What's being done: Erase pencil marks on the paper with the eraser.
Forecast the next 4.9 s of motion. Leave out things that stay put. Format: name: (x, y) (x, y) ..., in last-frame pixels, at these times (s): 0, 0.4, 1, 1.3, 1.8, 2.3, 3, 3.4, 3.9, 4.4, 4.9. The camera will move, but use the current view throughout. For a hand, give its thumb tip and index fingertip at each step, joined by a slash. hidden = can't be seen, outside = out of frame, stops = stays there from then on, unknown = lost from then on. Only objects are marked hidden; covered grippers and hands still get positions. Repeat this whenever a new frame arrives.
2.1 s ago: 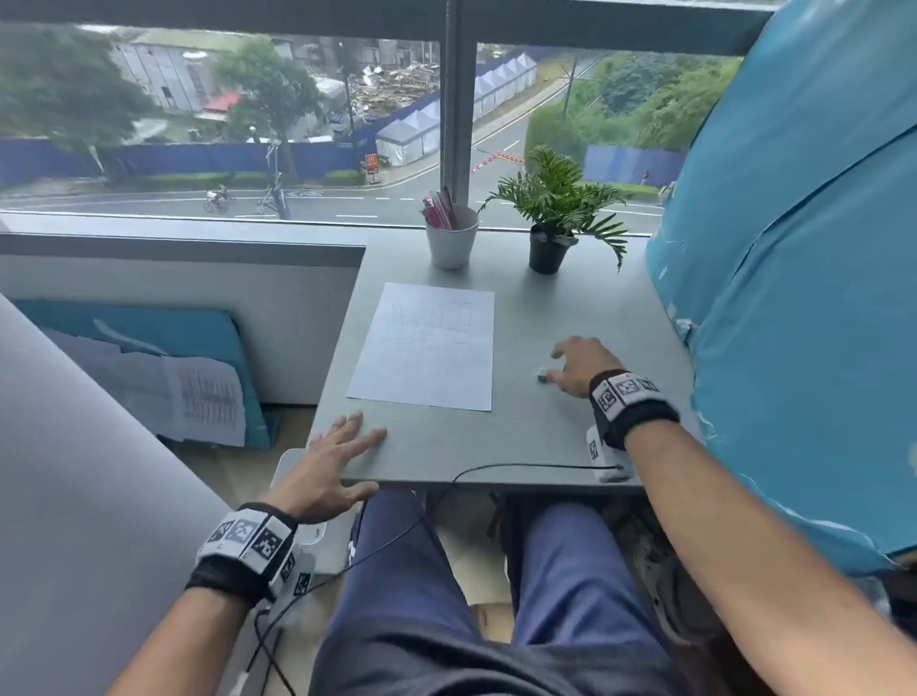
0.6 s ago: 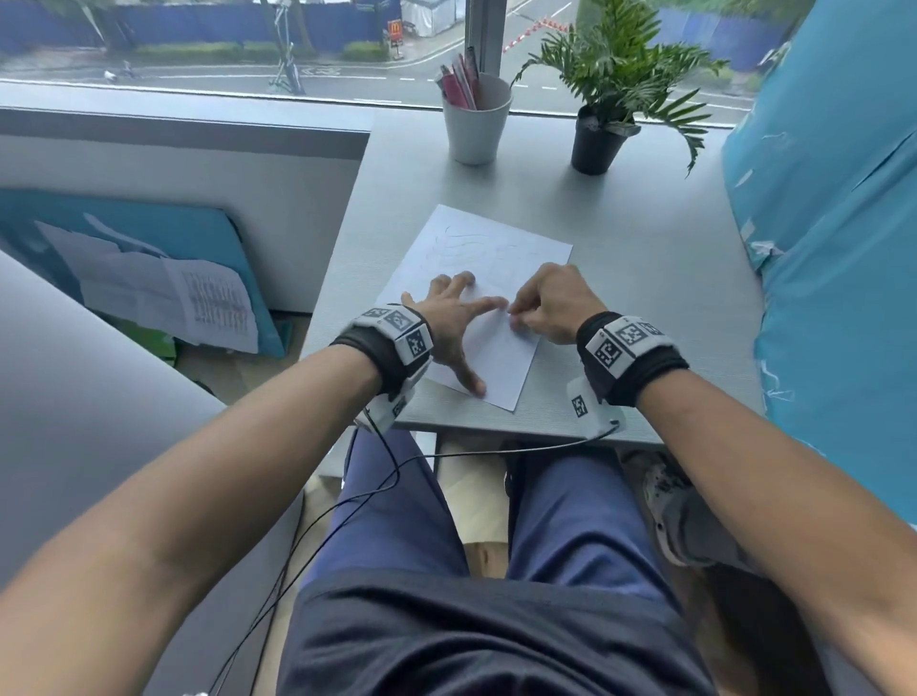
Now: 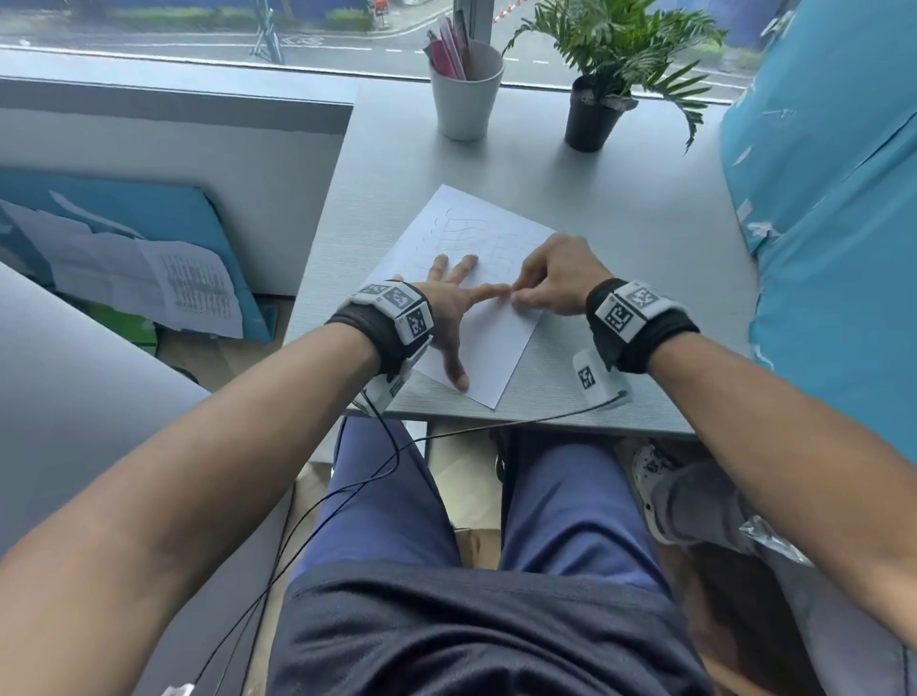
white paper sheet with pencil marks: (460, 290) (461, 289) (459, 287) (457, 289) (437, 307) stops
left hand: (461, 395)/(505, 285) (485, 385)/(496, 281) (477, 390)/(494, 279) (482, 388)/(494, 277) (474, 377)/(490, 284) (478, 381)/(491, 274) (483, 382)/(493, 274) (484, 381)/(491, 275) (488, 382)/(483, 267) stops
right hand: (517, 302)/(516, 296) (525, 301)/(521, 296) (500, 316)/(494, 313) (507, 312)/(500, 311) (518, 290)/(515, 289) (492, 305)/(489, 304) (506, 289)/(508, 285) (486, 316)/(485, 311) (481, 329)/(481, 324) (501, 277)/(502, 276) (475, 323)/(475, 318)

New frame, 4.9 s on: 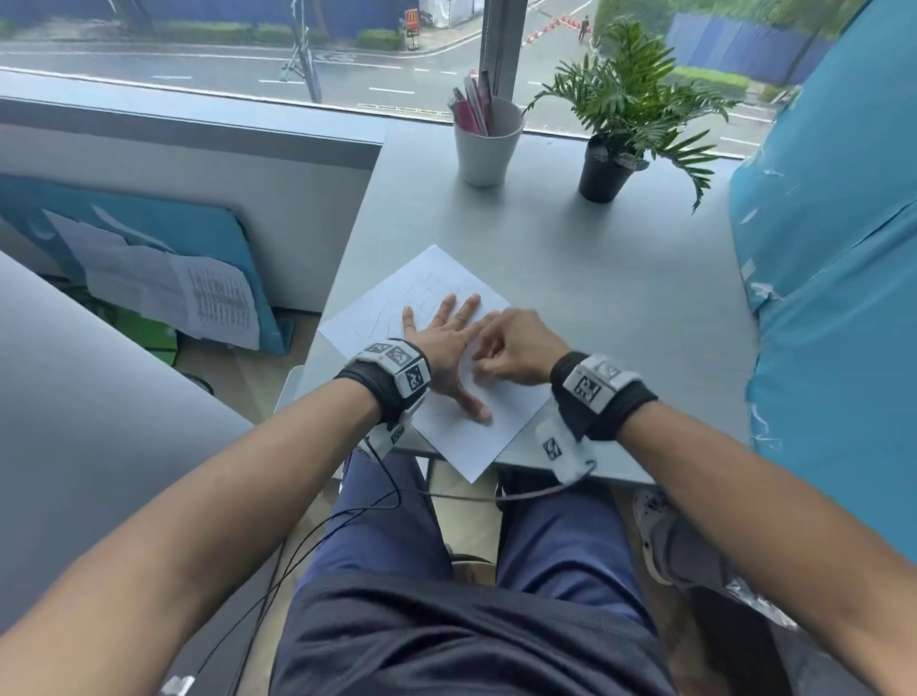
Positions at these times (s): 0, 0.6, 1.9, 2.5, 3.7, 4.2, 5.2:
white paper sheet with pencil marks: (451, 352) (449, 352) (448, 354) (457, 330) stops
left hand: (489, 424)/(493, 310) (487, 425)/(494, 311) (482, 433)/(493, 315) (458, 431)/(476, 316) (461, 438)/(477, 315) (460, 438)/(483, 323) (459, 441)/(482, 323)
right hand: (482, 369)/(482, 364) (475, 368)/(474, 366) (490, 354)/(491, 349) (459, 381)/(461, 378) (470, 362)/(469, 361) (480, 357)/(480, 353) (489, 358)/(486, 355)

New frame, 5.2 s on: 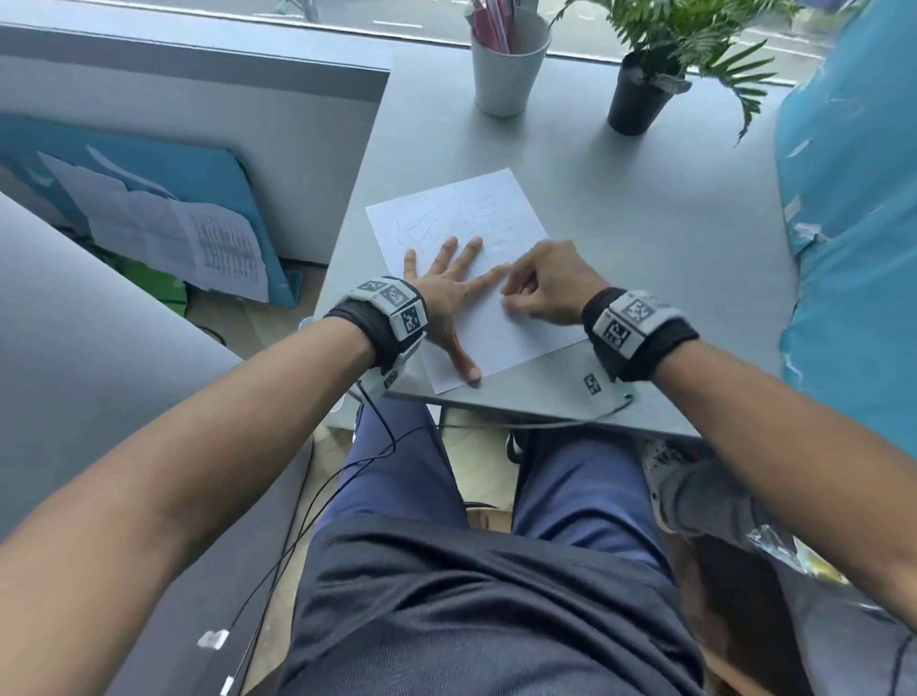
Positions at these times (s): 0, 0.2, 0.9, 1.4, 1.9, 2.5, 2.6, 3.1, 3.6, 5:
white paper sheet with pencil marks: (473, 273) (473, 272) (471, 272) (471, 266) (473, 261) (467, 261) (454, 261) (437, 273) stops
left hand: (477, 387)/(501, 265) (476, 384)/(502, 263) (478, 386)/(502, 264) (486, 384)/(511, 278) (488, 387)/(505, 271) (507, 383)/(504, 265) (512, 377)/(498, 264) (498, 345)/(518, 259) (497, 353)/(523, 260) (500, 354)/(523, 260)
right hand: (509, 301)/(505, 298) (500, 326)/(495, 326) (515, 292)/(511, 292) (553, 274)/(548, 272) (512, 318)/(510, 316) (520, 311)/(514, 310) (538, 296)/(533, 294) (532, 278)/(530, 269) (518, 316)/(516, 314) (513, 318)/(508, 314)

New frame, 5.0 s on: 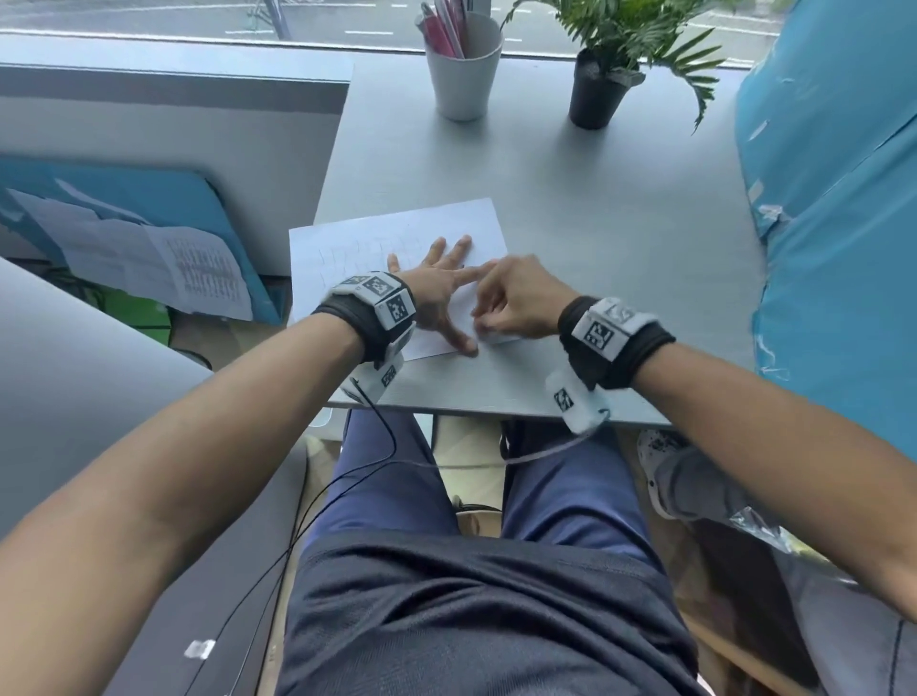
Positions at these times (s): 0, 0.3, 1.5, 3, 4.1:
left hand: (474, 358)/(492, 263) (474, 360)/(491, 264) (452, 359)/(476, 262) stops
right hand: (483, 322)/(479, 318) (485, 313)/(482, 307) (491, 301)/(487, 301) (470, 325)/(464, 324) (478, 311)/(474, 309)

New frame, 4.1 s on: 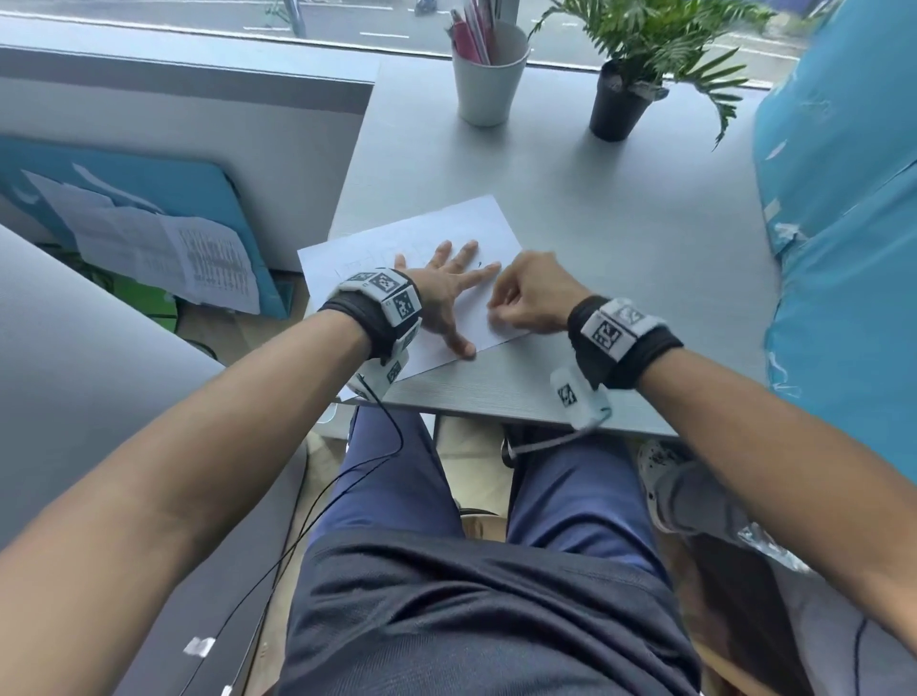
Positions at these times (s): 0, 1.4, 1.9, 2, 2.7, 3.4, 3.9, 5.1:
white paper sheet with pencil marks: (417, 290) (500, 288) (505, 288) (503, 289) (503, 289) (505, 287) (507, 287) (479, 282)
left hand: (473, 362)/(494, 265) (481, 387)/(492, 272) (477, 392)/(501, 271) (476, 392)/(499, 274) (472, 395)/(506, 276) (477, 396)/(509, 274) (475, 396)/(509, 272) (480, 362)/(494, 261)
right hand: (495, 315)/(491, 312) (515, 299)/(515, 299) (494, 333)/(497, 331) (517, 302)/(519, 300) (539, 289)/(531, 291) (510, 308)/(509, 307) (495, 344)/(496, 341) (500, 292)/(496, 292)

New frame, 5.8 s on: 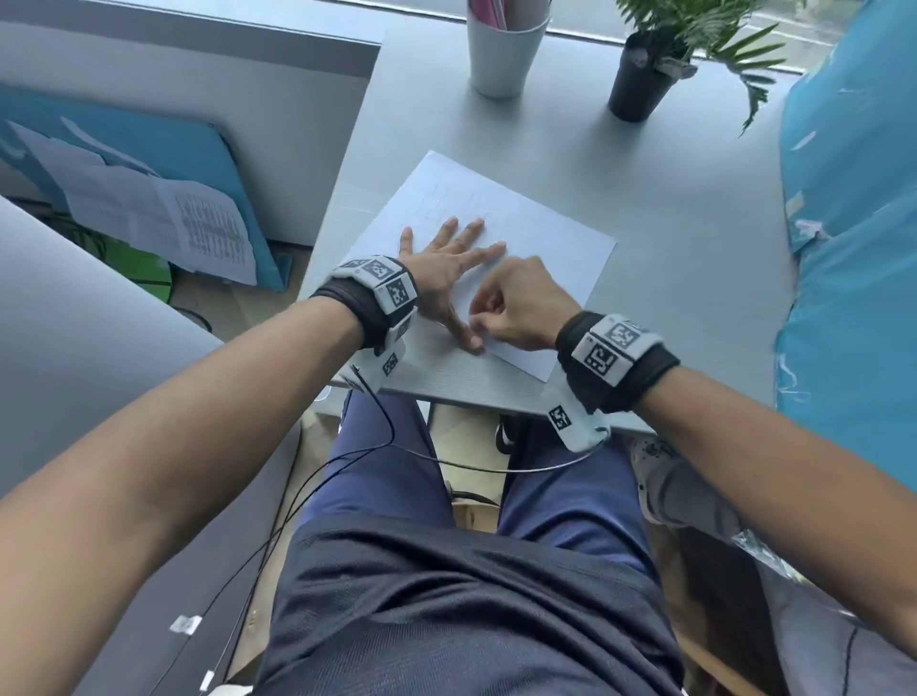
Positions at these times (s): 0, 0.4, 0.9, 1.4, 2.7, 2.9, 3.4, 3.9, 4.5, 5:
white paper sheet with pencil marks: (481, 263) (481, 262) (472, 254) (473, 254) (464, 250) (460, 254) (461, 254) (458, 256) stops
left hand: (478, 354)/(500, 242) (480, 354)/(502, 241) (482, 334)/(512, 256) (482, 335)/(514, 253) (498, 326)/(474, 230) (489, 325)/(491, 249) (479, 347)/(520, 243) (483, 349)/(518, 241) (481, 361)/(519, 245) (484, 364)/(518, 247)
right hand: (480, 321)/(476, 322) (484, 313)/(481, 312) (524, 264)/(520, 263) (497, 313)/(496, 311) (535, 275)/(533, 275) (540, 258)/(535, 258) (528, 268)/(526, 267) (503, 312)/(501, 317) (492, 334)/(497, 336) (525, 263)/(528, 267)

